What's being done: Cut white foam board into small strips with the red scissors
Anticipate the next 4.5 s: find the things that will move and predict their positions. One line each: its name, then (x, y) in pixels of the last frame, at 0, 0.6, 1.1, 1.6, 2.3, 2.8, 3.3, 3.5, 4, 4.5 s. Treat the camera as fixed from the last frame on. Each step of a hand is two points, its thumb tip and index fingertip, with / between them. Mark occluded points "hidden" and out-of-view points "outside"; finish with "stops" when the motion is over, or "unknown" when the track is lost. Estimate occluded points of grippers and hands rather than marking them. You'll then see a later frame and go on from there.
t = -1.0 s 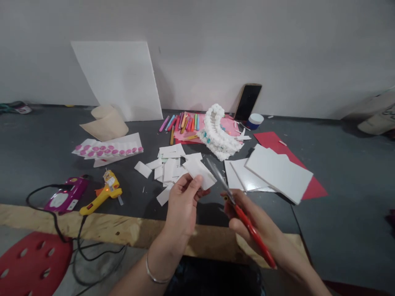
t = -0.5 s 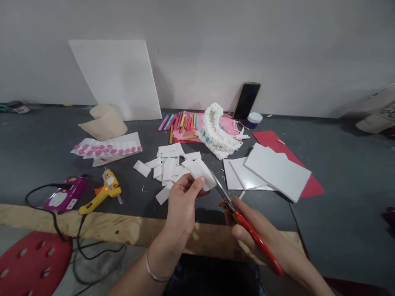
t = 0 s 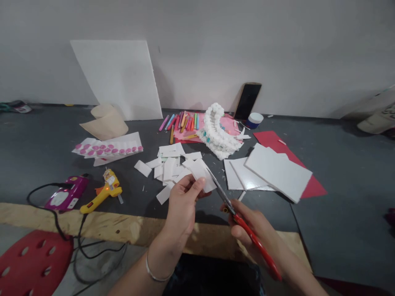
scissors with red and yellow handles: (236, 215) (232, 213) (229, 210) (249, 190) (250, 187) (247, 187) (244, 188) (243, 188) (239, 189) (240, 212)
small white foam board piece: (200, 175) (204, 179) (206, 180) (205, 187) (212, 187) (212, 188) (208, 185) (208, 185) (206, 184) (193, 184)
left hand: (206, 177)/(206, 176) (208, 179)/(207, 180) (210, 181)/(208, 187) (208, 186)/(208, 182) (214, 198)/(207, 179) (210, 196)/(203, 175) (211, 187)/(210, 184) (211, 187)/(210, 185) (209, 186)/(208, 182) (193, 187)/(192, 184)
right hand: (225, 228)/(227, 223) (220, 220)/(222, 218) (216, 215)/(220, 216) (239, 193)/(231, 186) (227, 185)/(231, 176) (226, 188)/(229, 178) (221, 188)/(228, 178) (218, 189)/(227, 180) (216, 189)/(224, 179) (227, 227)/(227, 203)

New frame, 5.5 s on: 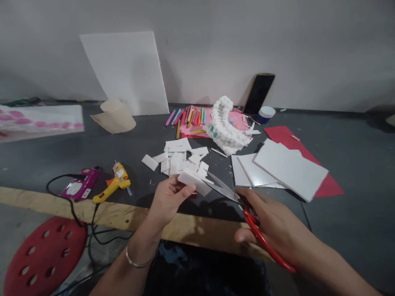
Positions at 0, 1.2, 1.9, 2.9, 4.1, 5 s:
scissors with red and yellow handles: (244, 209) (243, 214) (243, 218) (245, 204) (238, 198) (248, 180)
small white foam board piece: (194, 183) (200, 188) (205, 195) (170, 177) hidden hidden
pile of white foam strips: (179, 160) (179, 160) (179, 160) (179, 160) (182, 168) (183, 170)
left hand: (196, 184)/(194, 182) (201, 189)/(200, 188) (207, 196)/(206, 195) (173, 175)/(175, 171) (167, 161)/(170, 151) (173, 173)/(169, 155)
right hand: (229, 226)/(234, 199) (226, 235)/(233, 209) (230, 237)/(233, 215) (252, 213)/(237, 194) (231, 206)/(220, 186) (236, 173)/(234, 161)

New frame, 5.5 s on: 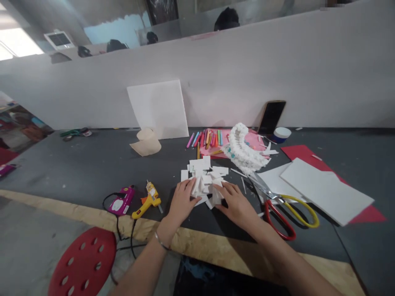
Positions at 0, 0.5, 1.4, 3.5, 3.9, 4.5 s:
white fluffy crescent craft: (243, 150) (243, 150) (243, 150) (245, 146) (211, 148) (168, 152)
left hand: (200, 198)/(196, 179) (197, 198)/(196, 182) (209, 194)/(210, 176) (233, 138)/(232, 137) unknown
right hand: (221, 203)/(213, 186) (220, 191)/(217, 181) (222, 184)/(217, 171) (289, 182)/(282, 178) (286, 186)/(279, 182) (262, 191)/(256, 188)

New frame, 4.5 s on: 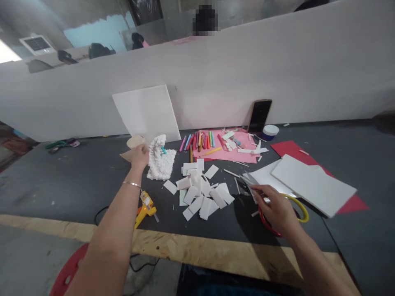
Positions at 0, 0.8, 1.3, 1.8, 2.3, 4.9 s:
scissors with red and yellow handles: (267, 200) (267, 200) (267, 200) (267, 202) (320, 193) (270, 181)
pile of white foam strips: (199, 191) (198, 189) (197, 187) (195, 184) (182, 187) (182, 187)
stack of white foam board sheets: (311, 184) (311, 184) (311, 184) (311, 184) (311, 184) (236, 164)
left hand: (147, 150)/(147, 146) (171, 192)/(174, 185) (173, 186)/(173, 177) (225, 203)/(229, 190) (256, 176)/(254, 170) (205, 172)/(205, 166)
right hand: (255, 193)/(250, 189) (225, 199)/(221, 185) (215, 186)/(214, 176) (274, 211)/(272, 194) (309, 195)/(315, 186) (254, 180)/(258, 175)

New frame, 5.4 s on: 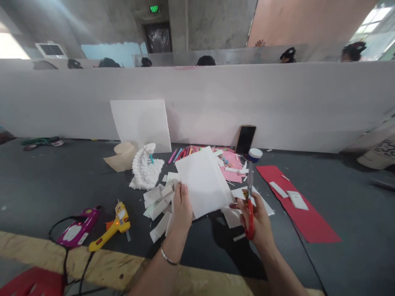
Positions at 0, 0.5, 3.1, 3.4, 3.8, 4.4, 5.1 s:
scissors with red and yellow handles: (249, 201) (243, 202) (252, 199) (253, 198) (255, 198) (253, 200) (260, 199)
stack of white foam board sheets: (204, 182) (206, 184) (215, 184) (214, 184) (215, 184) (215, 186) (227, 215)
right hand: (238, 199)/(243, 193) (229, 201)/(237, 194) (236, 199)/(245, 191) (237, 198)/(245, 192) (238, 198)/(247, 191) (235, 202)/(244, 193) (243, 197)/(254, 192)

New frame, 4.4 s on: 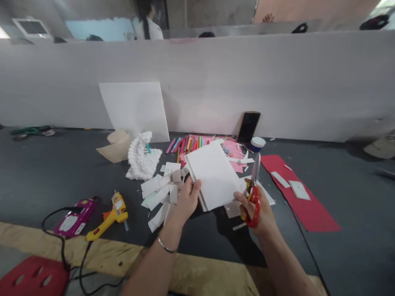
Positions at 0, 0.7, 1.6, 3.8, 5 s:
scissors with red and yellow handles: (253, 191) (261, 189) (275, 192) (275, 199) (261, 192)
stack of white foam board sheets: (214, 176) (226, 206) (232, 189) (199, 179) (209, 191)
right hand: (234, 192)/(244, 183) (243, 188)/(254, 182) (254, 183)/(270, 188) (257, 202)/(259, 190) (241, 196)/(247, 185)

